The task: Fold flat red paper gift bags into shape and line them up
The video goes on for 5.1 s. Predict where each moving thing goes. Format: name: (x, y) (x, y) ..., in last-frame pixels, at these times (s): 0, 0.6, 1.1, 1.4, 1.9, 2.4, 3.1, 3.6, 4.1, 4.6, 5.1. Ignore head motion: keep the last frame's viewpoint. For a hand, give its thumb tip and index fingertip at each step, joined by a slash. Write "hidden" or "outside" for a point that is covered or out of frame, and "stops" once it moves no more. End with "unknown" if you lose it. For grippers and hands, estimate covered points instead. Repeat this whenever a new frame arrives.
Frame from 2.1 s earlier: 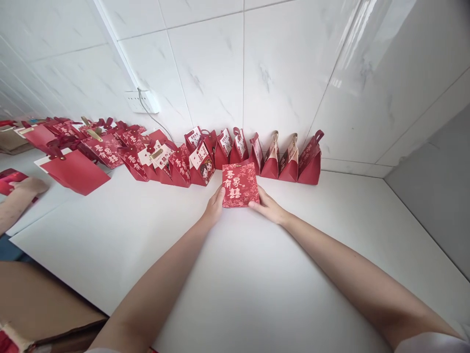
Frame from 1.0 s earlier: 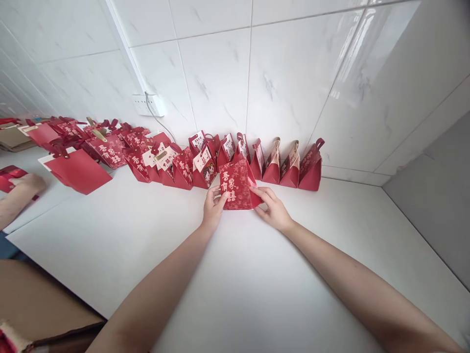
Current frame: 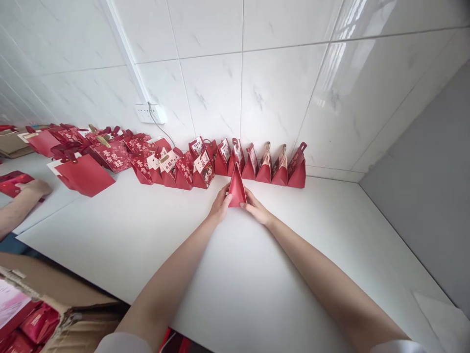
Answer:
right hand: (240, 203)/(242, 183) (241, 202)/(241, 184) (240, 204)/(244, 182) (240, 204)/(244, 182) (243, 199)/(242, 183) (238, 202)/(240, 186) (242, 196)/(243, 183) (241, 198)/(236, 187) (246, 194)/(239, 187) (235, 209)/(236, 190) (242, 201)/(250, 183)

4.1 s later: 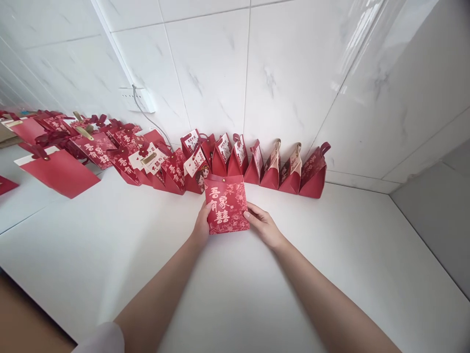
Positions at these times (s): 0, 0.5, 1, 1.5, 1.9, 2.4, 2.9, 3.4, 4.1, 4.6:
red floral paper gift bag: (226, 204) (227, 205) (238, 200) (239, 201) (240, 202) (239, 202) (233, 202) (232, 199) stops
left hand: (213, 201)/(219, 193) (206, 198)/(214, 188) (223, 207)/(225, 205) (217, 205)/(220, 210) (222, 207)/(222, 213) (214, 200)/(223, 212) (219, 204)/(219, 204) (217, 204)/(218, 206) (216, 209)/(218, 207) (218, 201)/(218, 208)
right hand: (247, 212)/(238, 200) (232, 230)/(235, 202) (242, 219)/(253, 194) (247, 213)/(247, 202) (247, 210)/(247, 205) (242, 216)/(246, 199) (244, 213)/(248, 213) (245, 212)/(244, 211) (249, 209)/(249, 211) (249, 208)/(247, 206)

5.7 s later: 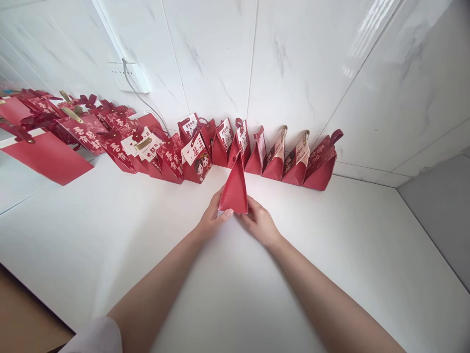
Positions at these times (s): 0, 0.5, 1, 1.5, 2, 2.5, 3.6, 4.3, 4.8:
red floral paper gift bag: (235, 188) (235, 187) (236, 187) (242, 190) (242, 191) (235, 182) (234, 193) (234, 194) (235, 210)
left hand: (232, 208)/(232, 189) (232, 208)/(231, 187) (231, 208)/(230, 188) (231, 203)/(227, 187) (225, 199)/(228, 186) (220, 199)/(237, 193) (218, 192)/(223, 185) (219, 192)/(224, 187) (225, 205)/(214, 183)
right hand: (240, 212)/(237, 194) (243, 212)/(237, 197) (242, 212)/(237, 196) (247, 202)/(242, 207) (247, 202)/(243, 206) (245, 206)/(243, 191) (249, 200)/(249, 189) (247, 200)/(248, 190) (247, 210)/(257, 187)

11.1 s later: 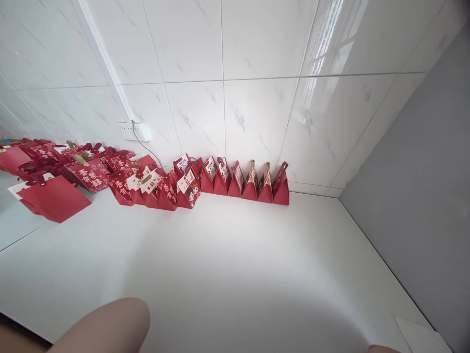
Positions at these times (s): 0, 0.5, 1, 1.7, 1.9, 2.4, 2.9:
red floral paper gift bag: (281, 187) (281, 187) (287, 190) (230, 220) stops

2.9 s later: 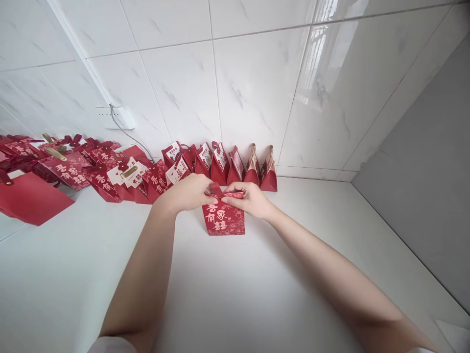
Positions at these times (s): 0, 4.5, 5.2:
left hand: (216, 201)/(203, 197) (227, 206)/(225, 203) (230, 209)/(221, 208)
right hand: (224, 199)/(226, 199) (225, 201)/(209, 192) (252, 193)/(248, 193)

